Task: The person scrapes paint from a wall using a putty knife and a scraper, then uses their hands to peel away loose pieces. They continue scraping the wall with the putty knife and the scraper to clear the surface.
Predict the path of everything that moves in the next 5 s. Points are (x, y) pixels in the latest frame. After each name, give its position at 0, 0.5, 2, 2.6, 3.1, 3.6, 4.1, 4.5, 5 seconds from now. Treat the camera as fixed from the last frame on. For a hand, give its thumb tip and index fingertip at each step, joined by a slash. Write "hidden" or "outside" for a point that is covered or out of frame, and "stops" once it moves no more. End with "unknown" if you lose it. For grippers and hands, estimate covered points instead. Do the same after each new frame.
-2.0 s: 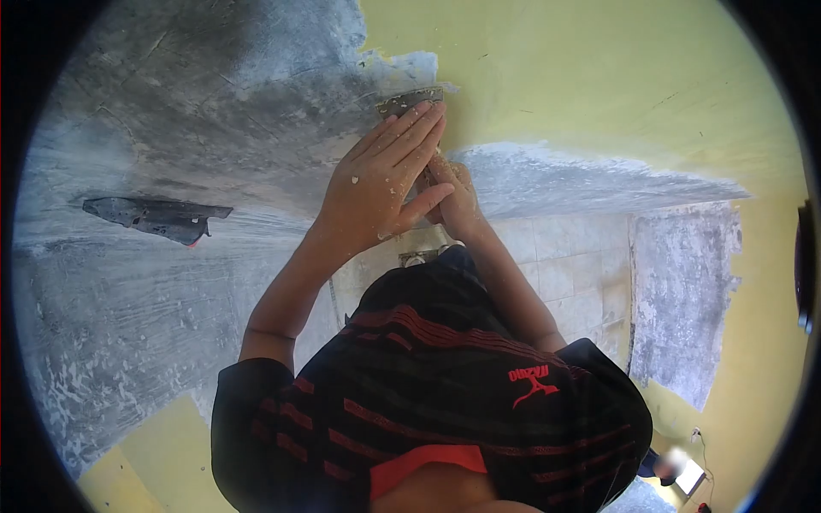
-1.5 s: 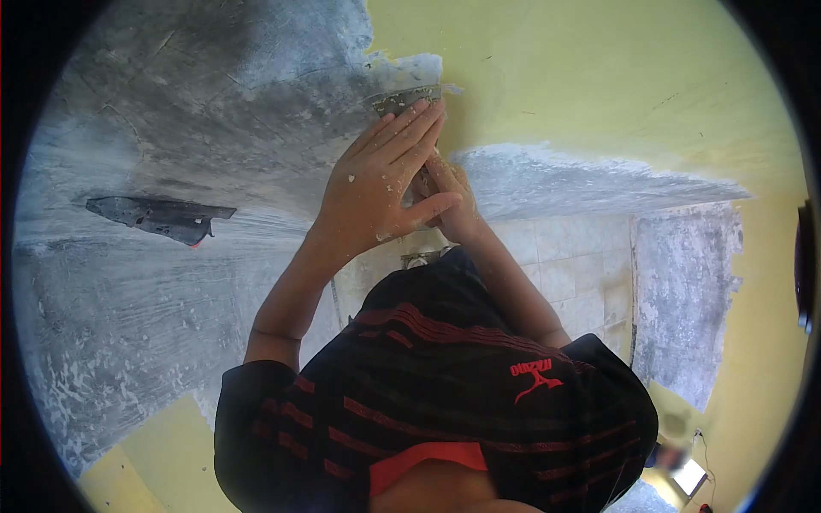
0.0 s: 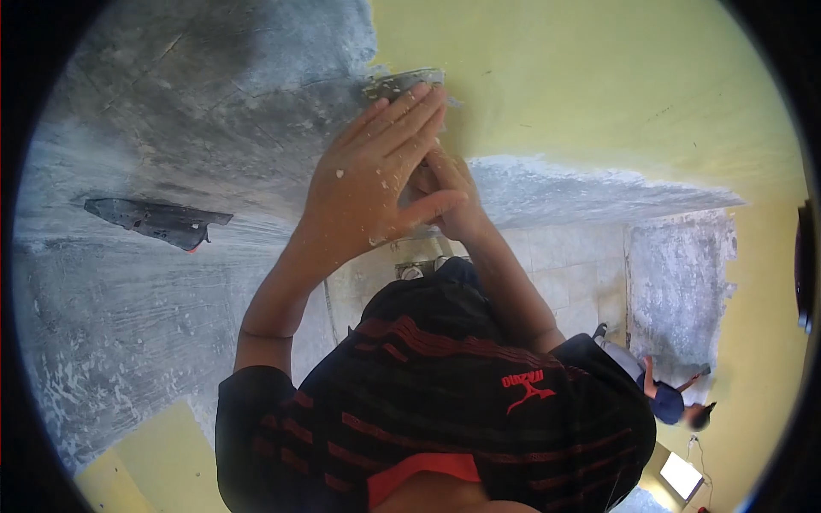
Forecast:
metal putty knife with wooden handle: (416, 122) (423, 138) (422, 150) (418, 139) (418, 134) (417, 124) (420, 133) (419, 113) (423, 136)
left hand: (456, 197)/(441, 108) (457, 205)/(446, 123) (448, 211)/(443, 140) (448, 205)/(445, 125) (458, 203)/(449, 119) (458, 197)/(444, 119) (456, 205)/(447, 129) (460, 186)/(452, 102) (461, 205)/(449, 126)
right hand: (421, 160)/(401, 157) (435, 154)/(425, 192) (434, 164)/(426, 199) (428, 154)/(420, 193) (431, 151)/(416, 190) (433, 143)/(424, 187) (435, 153)/(420, 191) (436, 131)/(423, 175) (436, 154)/(422, 188)

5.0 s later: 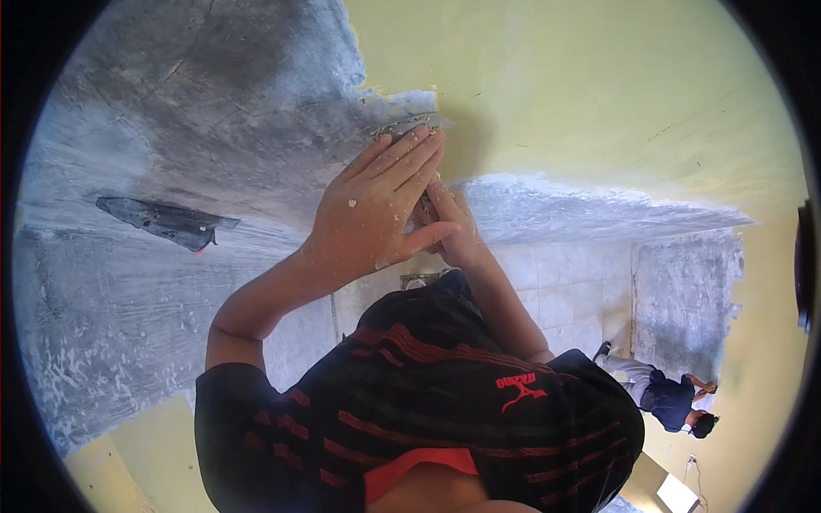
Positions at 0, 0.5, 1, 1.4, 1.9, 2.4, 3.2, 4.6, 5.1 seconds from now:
metal putty knife with wooden handle: (416, 156) (415, 143) (415, 148) (419, 154) (416, 154) (424, 154) (426, 169) (418, 172) (411, 160)
left hand: (449, 226)/(438, 148) (453, 217)/(442, 136) (452, 222)/(440, 145) (448, 218)/(440, 146) (448, 210)/(441, 141) (454, 214)/(444, 146) (450, 230)/(444, 167) (439, 228)/(435, 172) (442, 217)/(432, 155)
right hand: (430, 174)/(415, 206) (433, 162)/(413, 201) (427, 169)/(410, 205) (430, 165)/(408, 201) (429, 165)/(410, 205) (437, 162)/(421, 203) (438, 184)/(432, 223) (426, 186)/(420, 228) (426, 171)/(418, 210)

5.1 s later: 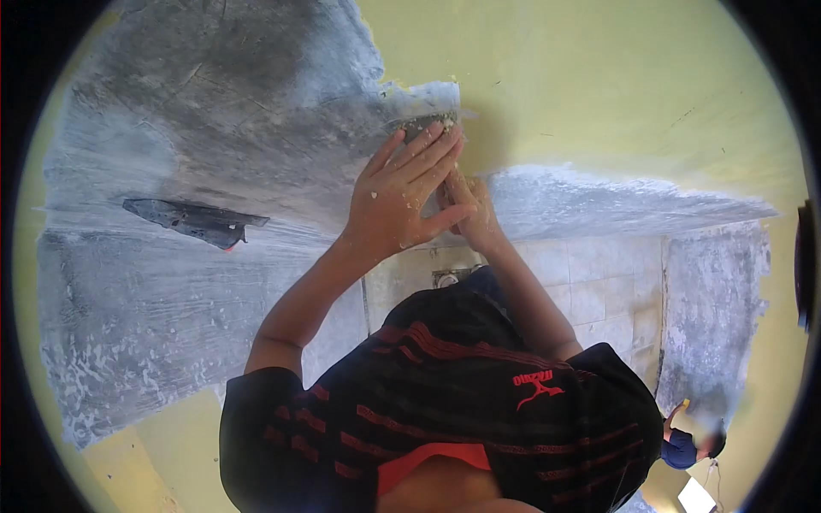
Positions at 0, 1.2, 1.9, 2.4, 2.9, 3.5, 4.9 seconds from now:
metal putty knife with wooden handle: (436, 151) (452, 170) (461, 168) (494, 168) stops
left hand: (469, 207)/(456, 146) (468, 217)/(468, 164) (473, 225)/(471, 163) (514, 229)/(488, 158) (521, 222)/(483, 155) (523, 221)/(484, 157) (488, 196)/(480, 157)
right hand: (451, 162)/(445, 202) (461, 182)/(456, 224) (465, 182)/(472, 213) (512, 182)/(513, 188) (508, 175)/(514, 183) (506, 174)/(516, 183) (509, 177)/(520, 188)

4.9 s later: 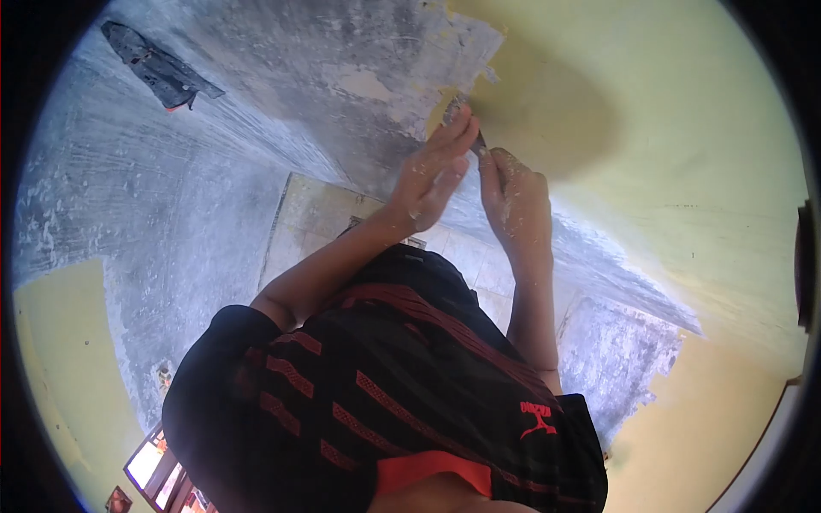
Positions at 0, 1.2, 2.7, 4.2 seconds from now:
left hand: (462, 163)/(473, 123) (460, 167)/(471, 124) (480, 185)/(479, 121) (484, 196)/(480, 123)

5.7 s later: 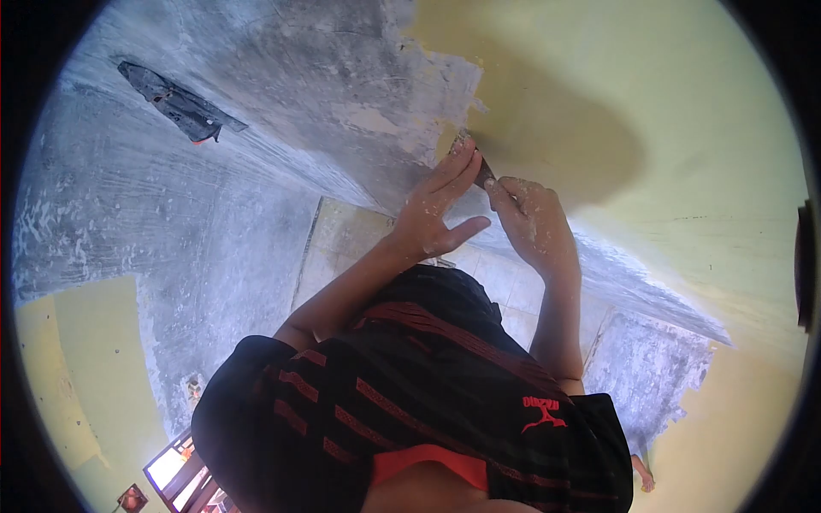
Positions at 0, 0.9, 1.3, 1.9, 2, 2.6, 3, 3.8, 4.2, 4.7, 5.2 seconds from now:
metal putty knife with wooden handle: (481, 171) (478, 170) (471, 163) (480, 165) (470, 162) (493, 170) (487, 166) (478, 163) (482, 168) (477, 171) (450, 179)
left hand: (484, 220)/(475, 155) (480, 213)/(472, 151) (476, 211)/(466, 149) (480, 214)/(471, 149) (477, 211)/(467, 146) (496, 224)/(478, 149) (500, 225)/(469, 143) (504, 234)/(464, 145) (508, 225)/(468, 148) (478, 220)/(468, 154) (447, 212)/(454, 165)
right hand: (493, 185)/(499, 196) (494, 187)/(499, 202) (485, 182)/(492, 197) (495, 179)/(503, 197) (493, 174)/(500, 190) (504, 195)/(510, 185) (512, 200)/(503, 190) (502, 189)/(493, 182) (504, 191)/(510, 180) (484, 194)/(488, 199) (449, 182)/(438, 205)

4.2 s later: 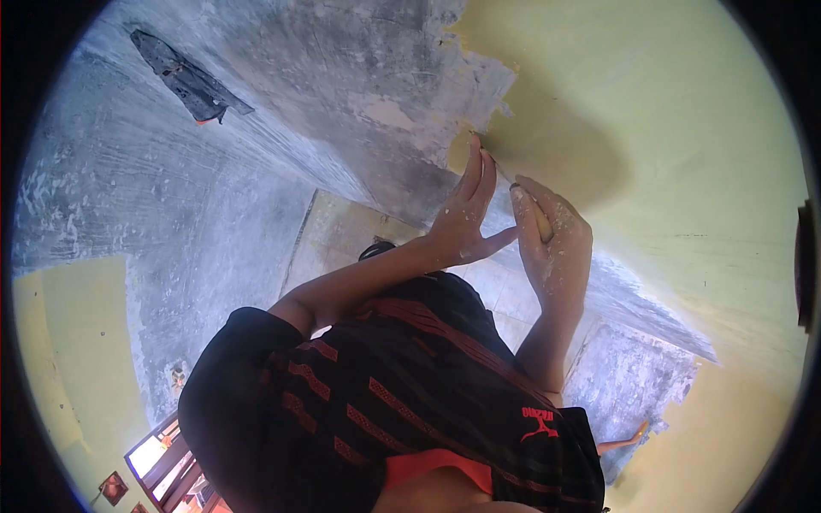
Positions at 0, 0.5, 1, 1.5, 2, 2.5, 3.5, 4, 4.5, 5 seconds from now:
metal putty knife with wooden handle: (499, 171) (490, 174) (461, 179) (436, 193) (443, 188) (446, 185) (444, 188) (448, 173) (442, 186) (442, 187)
left hand: (517, 230)/(486, 150) (487, 223)/(484, 156) (457, 212)/(469, 166) (424, 188)/(423, 184) (443, 181)/(445, 184) (451, 175)/(445, 185) (447, 181)/(434, 192) (458, 159)/(452, 170) (446, 177)/(432, 188) (448, 179)/(435, 190)
right hand: (522, 196)/(527, 185) (496, 197)/(498, 202) (458, 183)/(444, 204) (443, 200)/(428, 221) (448, 194)/(430, 214) (451, 189)/(436, 212) (448, 191)/(435, 215) (449, 176)/(434, 205) (445, 189)/(431, 212) (441, 191)/(428, 216)

